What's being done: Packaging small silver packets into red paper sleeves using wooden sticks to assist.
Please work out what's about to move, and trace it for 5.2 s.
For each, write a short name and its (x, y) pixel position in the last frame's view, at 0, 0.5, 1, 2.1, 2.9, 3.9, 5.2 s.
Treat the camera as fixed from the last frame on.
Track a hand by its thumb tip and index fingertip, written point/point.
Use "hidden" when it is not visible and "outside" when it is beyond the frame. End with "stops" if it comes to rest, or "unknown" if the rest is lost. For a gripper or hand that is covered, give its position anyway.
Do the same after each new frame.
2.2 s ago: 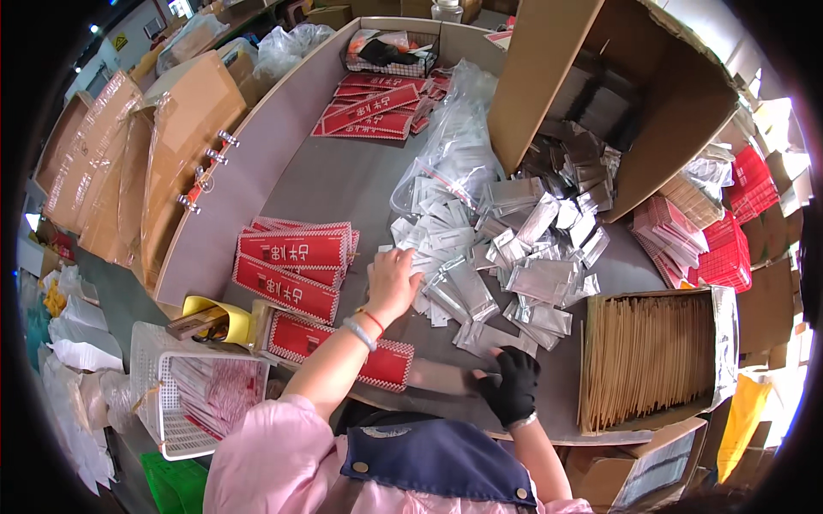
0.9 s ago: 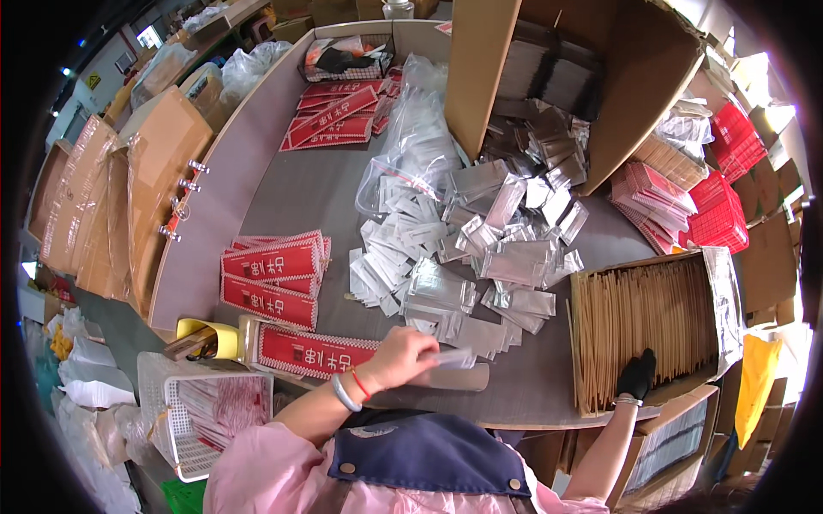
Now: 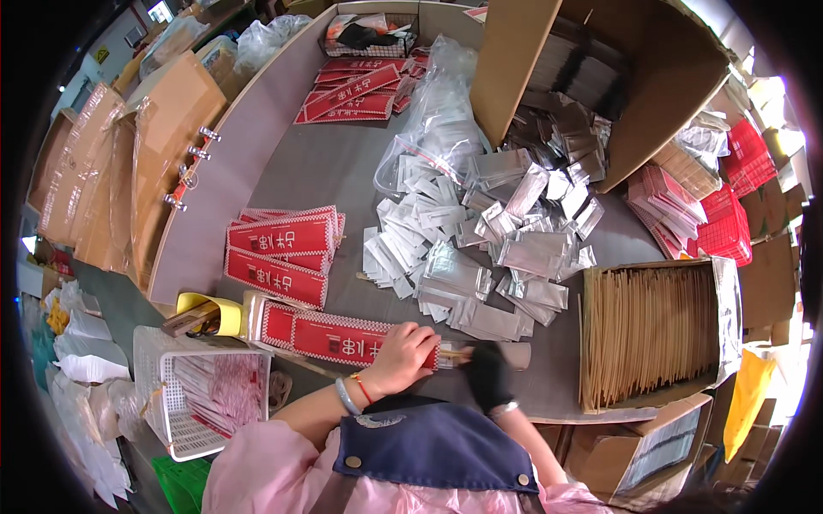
flat metal guide scoop: (509, 356) (482, 344) (463, 364) (452, 360) stops
red paper sleeve: (360, 343) (308, 280) (275, 272) (275, 272) (275, 272) (275, 272) hidden
red paper sleeve: hidden (332, 338) (332, 338) (332, 338) (332, 338) (332, 335) (278, 245)
small white packet: hidden hidden hidden (437, 236) (448, 360) hidden hidden
silver packet: hidden hidden hidden (459, 274) (452, 361) hidden hidden
left hand: (429, 374)/(439, 339) (377, 317)/(383, 312) (404, 352)/(377, 306) (425, 253)/(418, 250) (427, 363)/(431, 346) (416, 360)/(419, 359) (401, 277)/(389, 258)
right hand: (466, 364)/(469, 354) (477, 372)/(498, 343) (462, 385)/(475, 353) (618, 358)/(635, 352) (600, 355)/(603, 344) (455, 381)/(467, 347) (534, 355)/(549, 334)

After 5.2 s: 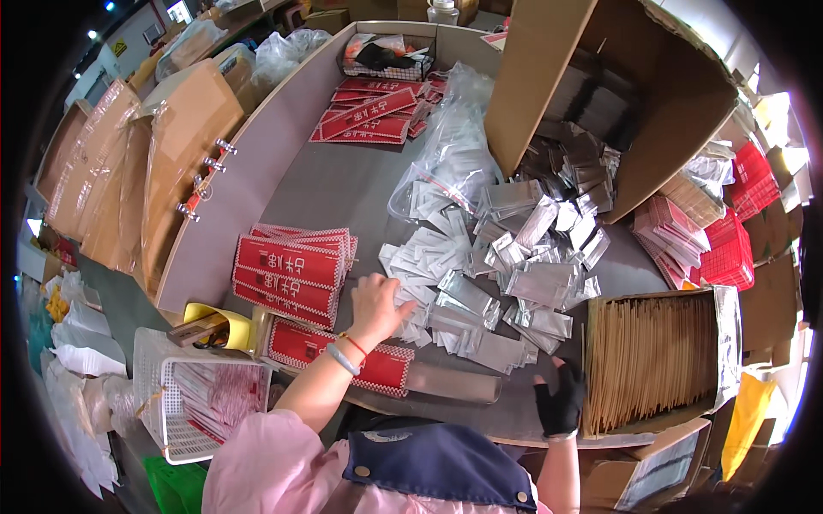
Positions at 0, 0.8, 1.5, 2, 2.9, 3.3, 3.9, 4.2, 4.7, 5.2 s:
flat metal guide scoop: (453, 384) (453, 384) (453, 384) (453, 384) (478, 373) (466, 389) (455, 387) stops
red paper sleeve: (337, 359) (337, 359) (337, 359) (337, 359) (285, 251) (289, 242) stops
small white packet: hidden hidden hidden hidden hidden hidden hidden (437, 273) (466, 304) (456, 385)
silver packet: (468, 297) (464, 292) (476, 350) (443, 381) hidden hidden hidden hidden hidden hidden
silver packet: hidden hidden hidden (466, 311) (466, 311) (466, 311) (466, 311) (466, 311) (472, 315) (458, 387)
wooden chopsticks: hidden hidden (559, 346) (448, 381) hidden hidden hidden hidden hidden hidden
left hand: (408, 300)/(397, 281) (446, 305)/(450, 282) (454, 351)/(448, 337) (419, 399)/(429, 364) (369, 323)/(370, 299) (410, 378)/(386, 331) (421, 285)/(427, 270) (423, 283)/(421, 282) (450, 321)/(454, 303) (435, 384)/(438, 369)
right hand: (537, 381)/(552, 361) (626, 383)/(634, 381) (577, 382)/(576, 373) (483, 393)/(482, 386) (478, 400)/(500, 372) (467, 408)/(483, 380) (513, 373)/(530, 353) (624, 388)/(636, 384) (629, 391)/(640, 383) (562, 392)/(559, 386)

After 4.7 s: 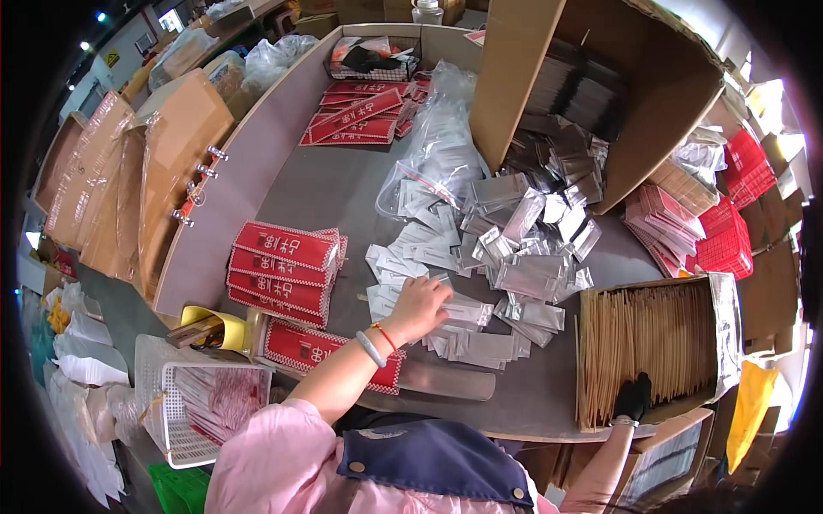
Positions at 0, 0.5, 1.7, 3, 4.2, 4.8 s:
flat metal guide scoop: (446, 382) (446, 382) (486, 365) (452, 383) stops
red paper sleeve: (328, 356) (328, 356) (300, 269) (284, 254) stops
small white packet: (460, 301) (451, 380) hidden hidden hidden hidden
silver packet: (465, 311) (453, 383) hidden hidden hidden hidden
silver packet: hidden hidden hidden (463, 308) (445, 325) (457, 380)
wooden chopsticks: hidden hidden hidden hidden (650, 345) (462, 388)
left hand: (445, 318)/(448, 300) (431, 380)/(433, 365) (369, 318)/(370, 309) (412, 283)/(408, 268) (418, 328)/(416, 330) (407, 391)/(413, 356)
right hand: (629, 385)/(641, 377) (559, 386)/(556, 381) (482, 391)/(502, 369) (597, 380)/(613, 369) (639, 385)/(645, 376) (497, 398)/(497, 387)

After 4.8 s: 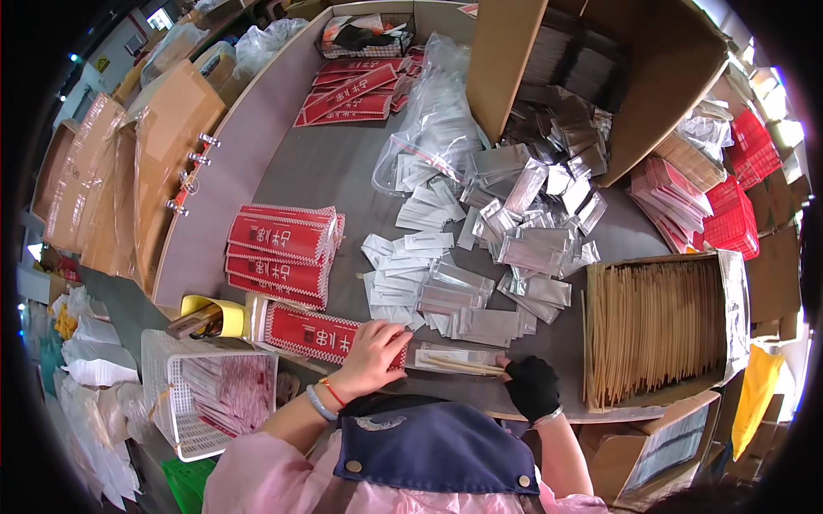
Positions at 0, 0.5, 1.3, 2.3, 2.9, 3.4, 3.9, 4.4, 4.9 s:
red paper sleeve: (332, 338) (352, 342) (277, 234) stops
small white packet: hidden hidden hidden (411, 249) (443, 254) (436, 295) (444, 360) hidden hidden
silver packet: hidden hidden hidden (462, 282) (462, 282) (450, 294) (456, 364) hidden hidden
wooden chopsticks: hidden hidden hidden hidden hidden hidden (464, 366) (442, 353) hidden
left hand: (409, 371)/(414, 335) (432, 369)/(445, 337) (412, 356)/(383, 306) (401, 265)/(398, 249) (428, 264)/(420, 259) (428, 309)/(423, 300) (407, 375)/(414, 340) (432, 364)/(443, 338) (430, 367)/(437, 361)
right hand: (502, 376)/(502, 364) (440, 372)/(448, 348) (473, 384)/(488, 356) (634, 358)/(646, 355) (633, 357)/(641, 351) (646, 358)/(653, 352) (504, 378)/(501, 365) (446, 367)/(455, 352) (447, 385)/(460, 348)

